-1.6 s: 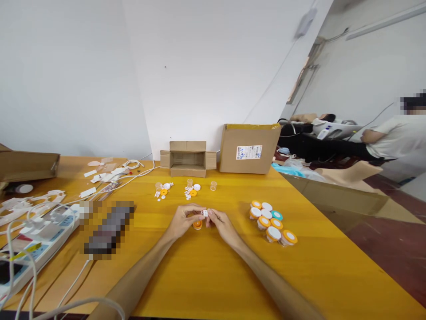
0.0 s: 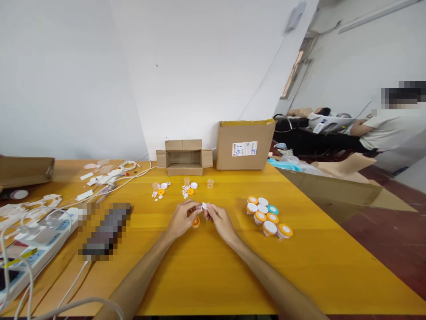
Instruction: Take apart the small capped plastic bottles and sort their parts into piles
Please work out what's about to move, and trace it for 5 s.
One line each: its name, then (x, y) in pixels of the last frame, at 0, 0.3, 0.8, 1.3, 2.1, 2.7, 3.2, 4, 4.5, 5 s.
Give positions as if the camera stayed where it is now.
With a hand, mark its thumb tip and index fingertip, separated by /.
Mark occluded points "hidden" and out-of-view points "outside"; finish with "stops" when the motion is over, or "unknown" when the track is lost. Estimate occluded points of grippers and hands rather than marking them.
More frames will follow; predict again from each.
right hand: (207, 203)/(205, 218) (212, 199)/(208, 210) (207, 202)/(204, 207) (204, 206)/(200, 207) (205, 204)/(206, 218) (209, 201)/(206, 216) (210, 205)/(206, 207) (209, 211)/(202, 208) (206, 213)/(200, 210) (212, 212)/(202, 207)

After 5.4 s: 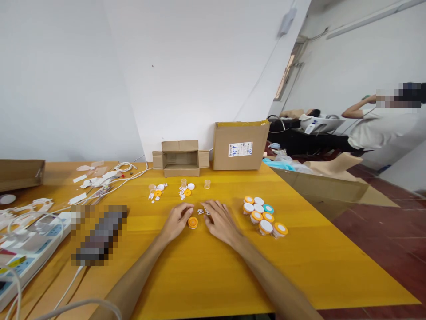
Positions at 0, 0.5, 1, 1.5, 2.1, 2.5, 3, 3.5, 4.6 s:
left hand: (193, 209)/(196, 209) (193, 209)/(197, 210) (196, 212)/(201, 214) (198, 214)/(203, 217) (193, 209)/(196, 211) (198, 224)/(199, 217) (197, 229)/(199, 224) (197, 226)/(197, 217) (196, 226)/(195, 215)
right hand: (209, 216)/(198, 206) (206, 211)/(203, 213) (208, 210)/(204, 214) (205, 211)/(202, 213) (200, 219)/(192, 215) (206, 214)/(197, 212) (205, 214)/(198, 214) (199, 219)/(194, 221) (197, 220)/(194, 226)

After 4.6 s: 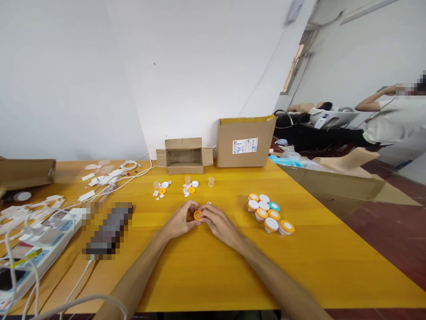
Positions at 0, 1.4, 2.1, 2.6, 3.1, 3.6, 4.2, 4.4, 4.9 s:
orange bottle cap: (198, 214) (194, 226) (199, 217) (200, 204) stops
large white cap disc: hidden (195, 208) (194, 207) (197, 215) stops
left hand: (200, 223)/(199, 212) (195, 213)/(197, 205) (193, 211)/(195, 206) (197, 218)/(199, 213) (200, 222)/(199, 217) stops
right hand: (201, 217)/(198, 223) (202, 213)/(198, 216) (198, 221)/(197, 224) (207, 212)/(196, 211) (202, 217)/(198, 220) stops

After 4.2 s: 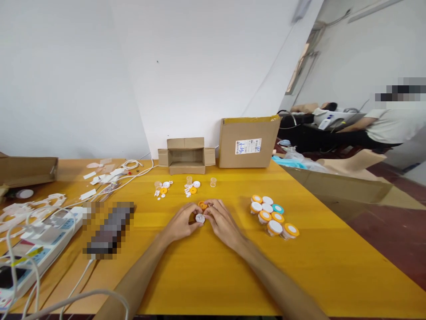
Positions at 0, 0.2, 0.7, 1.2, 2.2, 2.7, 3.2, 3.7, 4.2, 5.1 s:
left hand: (201, 224)/(201, 217) (199, 223)/(201, 216) (198, 223)/(202, 216) (202, 226)/(200, 215) (201, 225)/(201, 215) (201, 224)/(202, 217) (201, 224)/(203, 218) (201, 224)/(203, 220) (197, 224)/(201, 220) (194, 218)/(196, 222)

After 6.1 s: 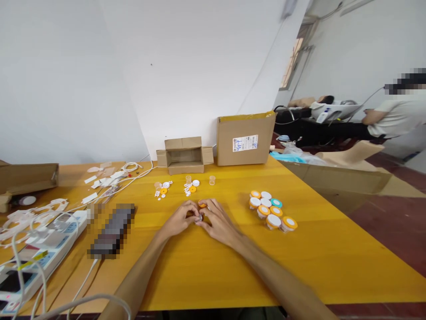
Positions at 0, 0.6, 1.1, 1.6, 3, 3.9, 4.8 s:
large white cap disc: (198, 219) (199, 218) (199, 219) (199, 218) (192, 228) stops
left hand: (200, 218)/(198, 221) (200, 217)/(200, 220) (199, 216)/(200, 221) (199, 212)/(199, 217) (194, 204)/(195, 210) (196, 208)/(198, 214) (195, 214)/(198, 219)
right hand: (197, 222)/(198, 219) (199, 221)/(198, 219) (200, 221)/(198, 218) (199, 220)/(197, 217) (204, 213)/(197, 215) (202, 218)/(199, 221) (213, 208)/(209, 209)

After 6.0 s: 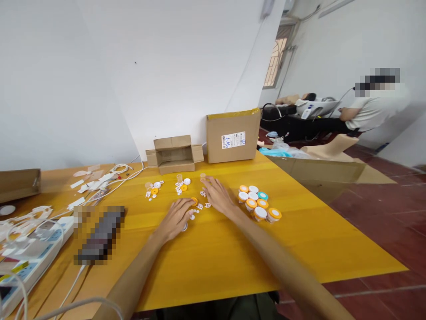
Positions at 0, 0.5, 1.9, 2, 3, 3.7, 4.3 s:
orange bottle cap: (194, 201) (194, 201) (200, 184) stops
small white slotted plastic piece: (208, 205) (208, 205) hidden hidden (203, 200) (203, 190) (203, 190)
left hand: (192, 211)/(199, 205) (193, 212)/(200, 206) (201, 190)/(204, 190) (201, 190)/(204, 189) (194, 217)/(195, 216) (193, 217)/(194, 220) (195, 212)/(195, 215)
right hand: (204, 189)/(198, 184) (208, 180)/(197, 177) (206, 206)/(203, 208) (207, 205)/(204, 208) (205, 202)/(200, 203) (201, 216)/(194, 215) (203, 209)/(199, 210)

